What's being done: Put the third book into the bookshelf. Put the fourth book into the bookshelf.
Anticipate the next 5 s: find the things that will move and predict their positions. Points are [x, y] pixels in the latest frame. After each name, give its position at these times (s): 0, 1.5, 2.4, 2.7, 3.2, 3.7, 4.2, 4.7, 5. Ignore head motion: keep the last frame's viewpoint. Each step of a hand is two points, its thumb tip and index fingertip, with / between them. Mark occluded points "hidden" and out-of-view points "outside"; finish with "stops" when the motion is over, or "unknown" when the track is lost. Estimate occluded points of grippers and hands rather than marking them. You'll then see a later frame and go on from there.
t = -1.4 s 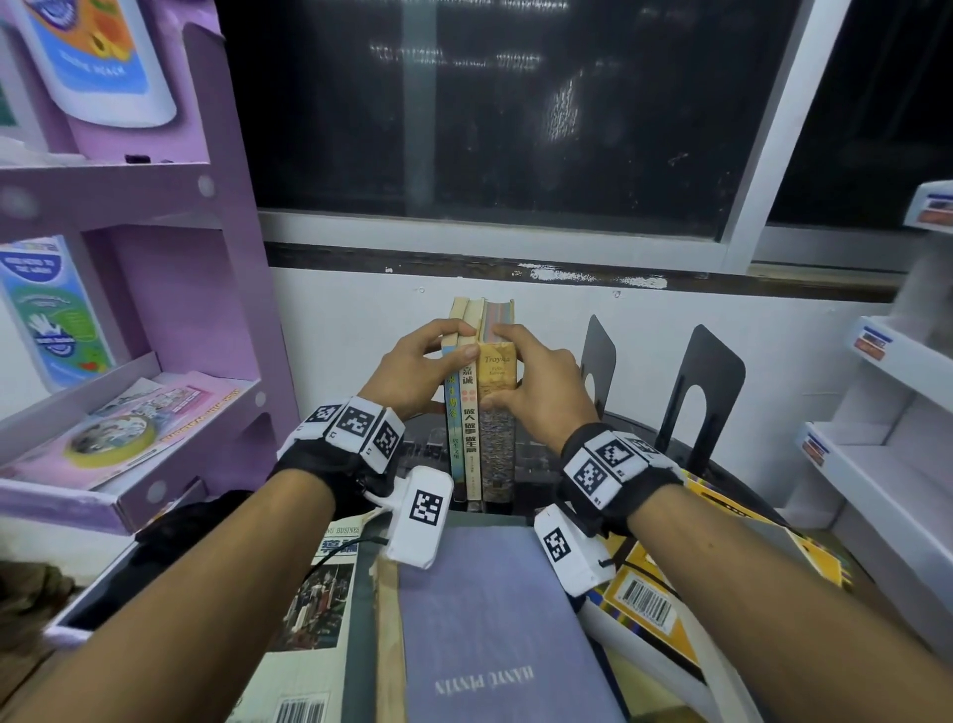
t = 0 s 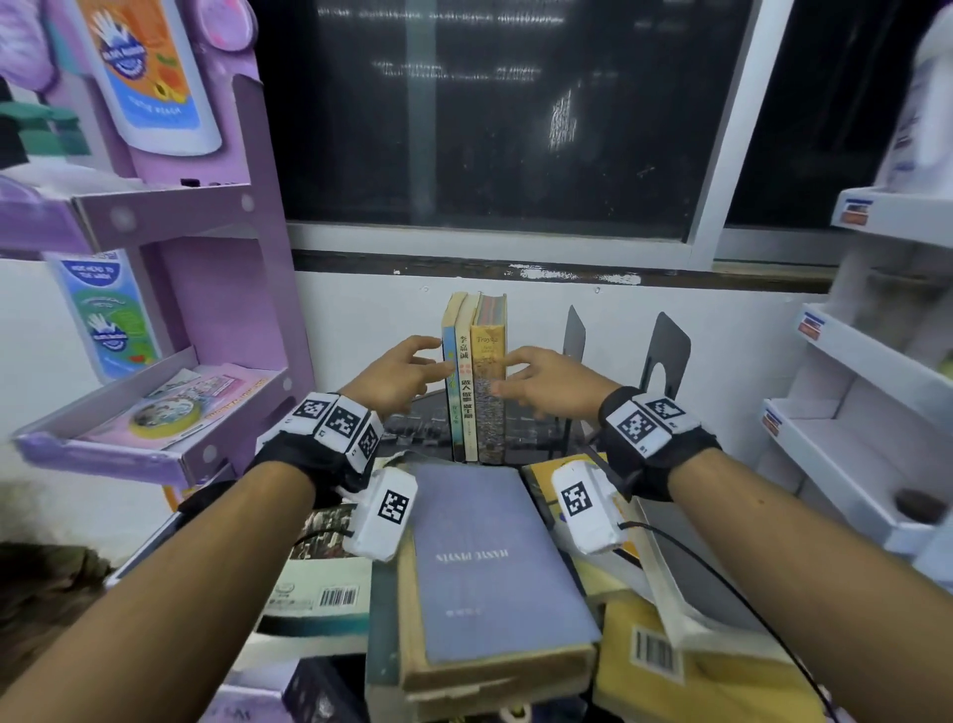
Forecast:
lavender-blue thick dictionary: [488, 564] [481, 540] [476, 537] [479, 537] [462, 522] [480, 444] [487, 428] [483, 448] [478, 457]
left hand: [453, 358]/[442, 340] [466, 526]/[410, 458] [453, 528]/[429, 453] [445, 527]/[421, 453] [424, 516]/[413, 448] [443, 448]/[456, 419] [452, 431]/[461, 393] [445, 413]/[466, 383] [437, 367]/[447, 357]
right hand: [487, 385]/[495, 370] [461, 516]/[507, 525] [455, 566]/[500, 532] [488, 541]/[520, 496] [466, 514]/[514, 431] [487, 452]/[548, 341] [501, 421]/[579, 307] [510, 432]/[554, 350] [493, 447]/[543, 366]

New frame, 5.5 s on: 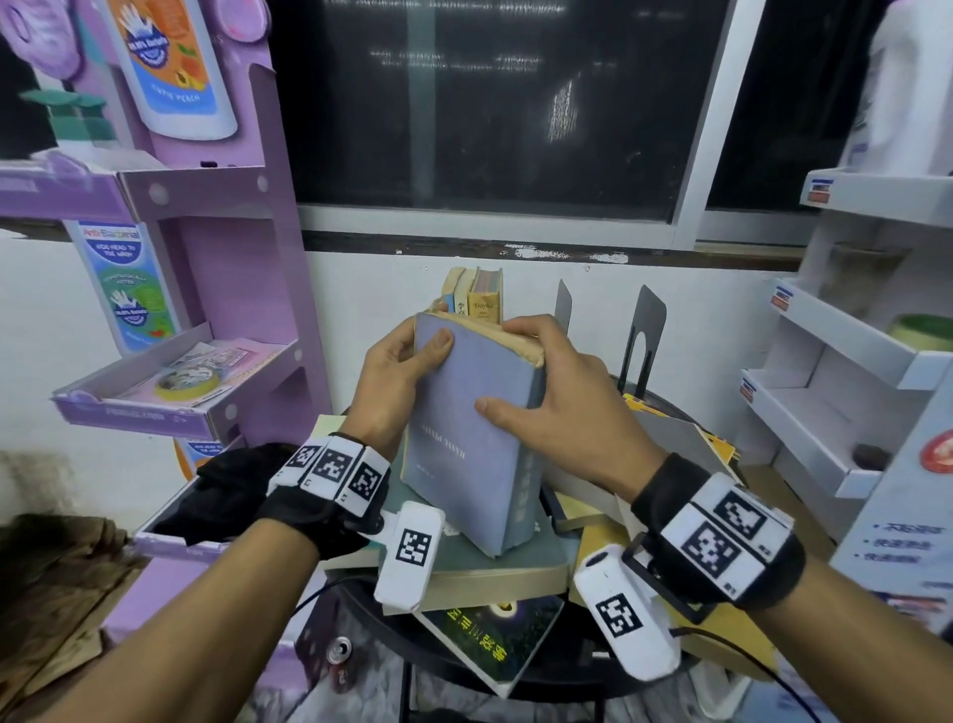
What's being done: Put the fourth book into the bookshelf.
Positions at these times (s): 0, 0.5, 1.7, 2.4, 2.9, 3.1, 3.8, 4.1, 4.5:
lavender-blue thick dictionary: [474, 429] [501, 421] [537, 322] [522, 345] [520, 356] stops
left hand: [451, 332]/[460, 318] [471, 320]/[482, 310] [485, 301]/[469, 276] [490, 307]/[477, 281] stops
right hand: [482, 396]/[504, 326] [515, 376]/[513, 298] [544, 290]/[551, 255] [518, 313]/[534, 279] [504, 332]/[527, 298] [499, 344]/[525, 304] [497, 353]/[509, 297] stops

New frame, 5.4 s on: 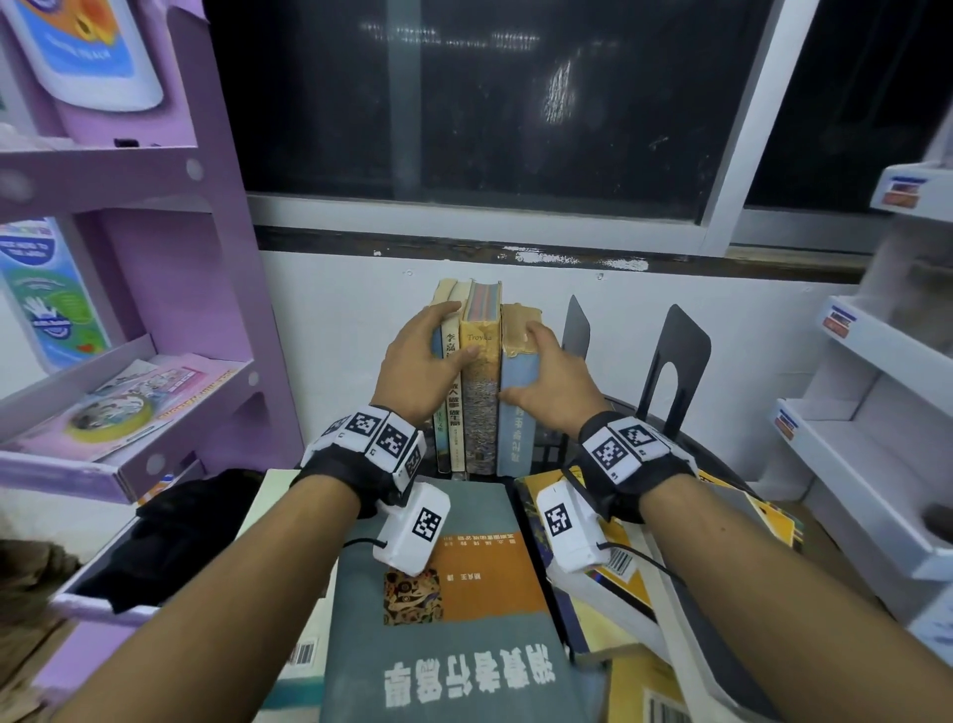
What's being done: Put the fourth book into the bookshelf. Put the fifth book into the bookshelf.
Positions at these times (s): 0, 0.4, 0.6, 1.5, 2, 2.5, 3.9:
grey-green book with orange band: [451, 596] [451, 596] [451, 596] [453, 573] [445, 578] [445, 573] [429, 510]
left hand: [475, 346]/[460, 305] [458, 363]/[430, 313] [454, 371]/[413, 317] [394, 528]/[361, 484] [387, 577]/[361, 568] [381, 574]/[382, 558] [331, 497]/[344, 457]
right hand: [501, 392]/[527, 326] [514, 402]/[536, 334] [523, 417]/[540, 349] [481, 582]/[501, 515] [435, 636]/[467, 563] [433, 642]/[463, 555] [457, 500]/[537, 392]

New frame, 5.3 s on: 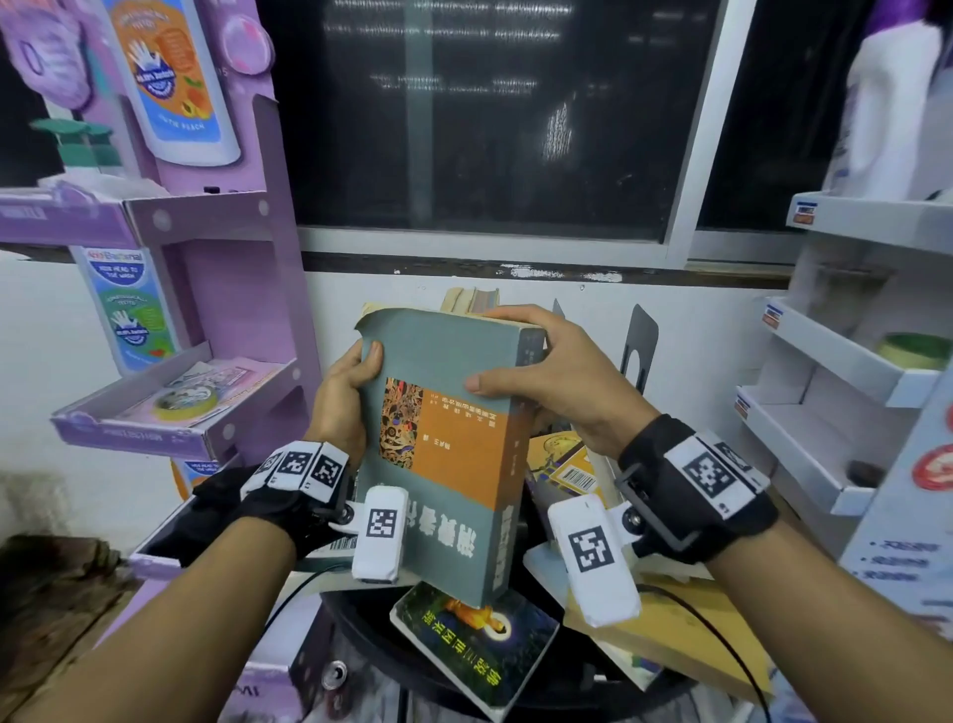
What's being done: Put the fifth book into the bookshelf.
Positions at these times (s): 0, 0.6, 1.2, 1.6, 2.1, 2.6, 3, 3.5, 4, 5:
grey-green book with orange band: [447, 444] [514, 435] [617, 369] [615, 331] [594, 302] [582, 304] [587, 290] [557, 307] [540, 330] [539, 348]
left hand: [385, 348]/[407, 335] [448, 333]/[467, 337] [478, 324]/[475, 298] [515, 322]/[508, 299] [509, 333]/[509, 324] [497, 334]/[498, 320] [498, 335]/[497, 321] [509, 335]/[508, 323] [513, 335]/[513, 325] [503, 361]/[508, 324]
right hand: [464, 383]/[481, 316] [536, 366]/[553, 303] [636, 305]/[664, 273] [631, 268]/[660, 237] [606, 245]/[634, 225] [597, 250]/[622, 224] [602, 236]/[630, 215] [559, 259]/[589, 229] [536, 291]/[558, 259] [527, 328]/[530, 285]

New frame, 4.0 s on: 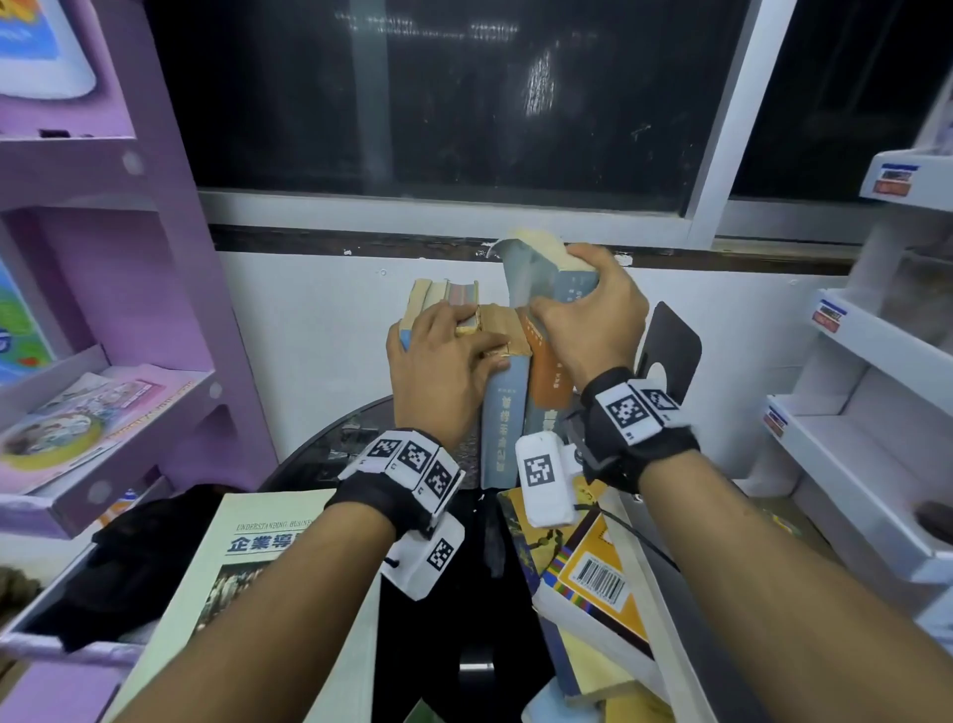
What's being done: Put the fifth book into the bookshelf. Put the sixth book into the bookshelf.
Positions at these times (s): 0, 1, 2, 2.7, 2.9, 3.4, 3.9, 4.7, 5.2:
grey-green book with orange band: [546, 362] [543, 386] [544, 383] [549, 384] [557, 384] [550, 387] stops
pale green book with cover photo: [256, 589] [256, 589] [256, 589] [256, 589] [256, 589] [256, 589] [256, 589] [256, 589] [270, 625]
left hand: [502, 355]/[502, 339] [489, 389]/[494, 337] [470, 398]/[498, 325] [484, 396]/[429, 294] [489, 398]/[443, 299] [477, 399]/[422, 292] [463, 405]/[411, 305] [379, 530]/[334, 433] [243, 630]/[210, 586]
right hand: [536, 294]/[568, 247] [522, 345]/[526, 283] [545, 376]/[547, 293] [541, 383]/[559, 327] [550, 382]/[570, 332] [546, 393]/[565, 331] [559, 405]/[580, 353] [464, 531]/[479, 484] [318, 618]/[369, 549]

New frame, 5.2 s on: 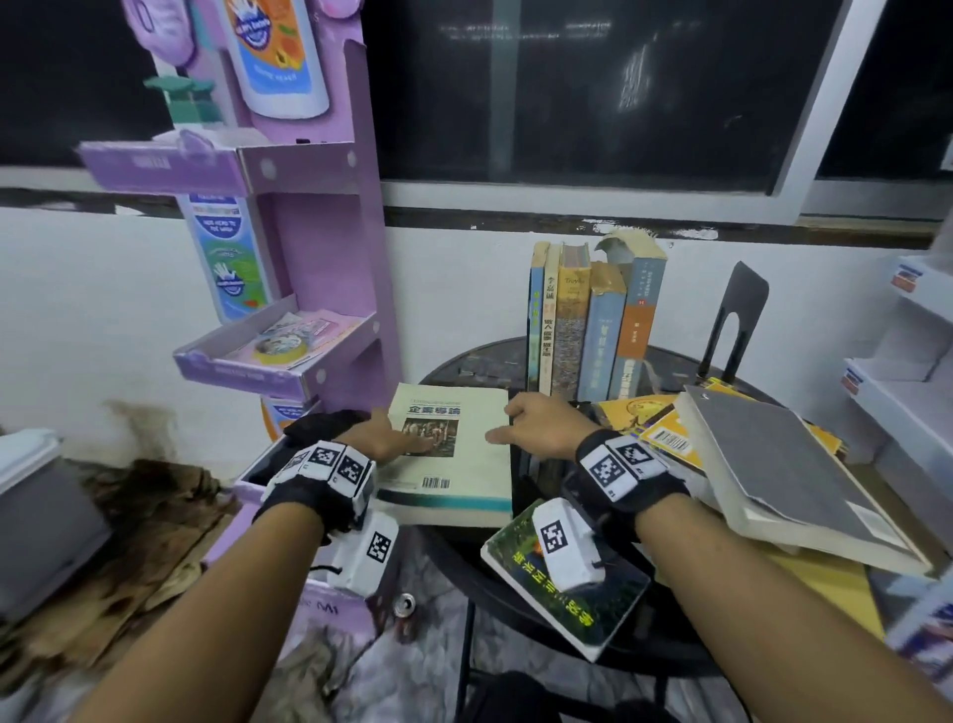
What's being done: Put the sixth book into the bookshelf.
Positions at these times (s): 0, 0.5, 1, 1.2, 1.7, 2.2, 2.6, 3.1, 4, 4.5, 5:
pale green book with cover photo: [442, 447] [441, 446] [443, 426] [440, 411] [458, 374] [551, 352] [623, 350] [689, 336] [777, 258] [719, 264] [681, 291]
left hand: [430, 443]/[404, 423] [421, 458]/[415, 456] [414, 422]/[406, 414] [408, 410]/[407, 403] [428, 384]/[414, 353] [511, 375]/[501, 327] [572, 346]/[562, 309] [625, 323]/[620, 293] [580, 260]/[548, 246] [584, 266]/[546, 247] [587, 266]/[552, 250]
right hand: [483, 430]/[506, 409] [471, 451]/[491, 444] [468, 454]/[487, 444] [463, 443]/[480, 434] [495, 370]/[507, 364] [613, 293]/[619, 273] [684, 274]/[674, 234] [740, 253]/[733, 213] [812, 178]/[843, 147] [742, 207]/[758, 188] [683, 241]/[700, 223]

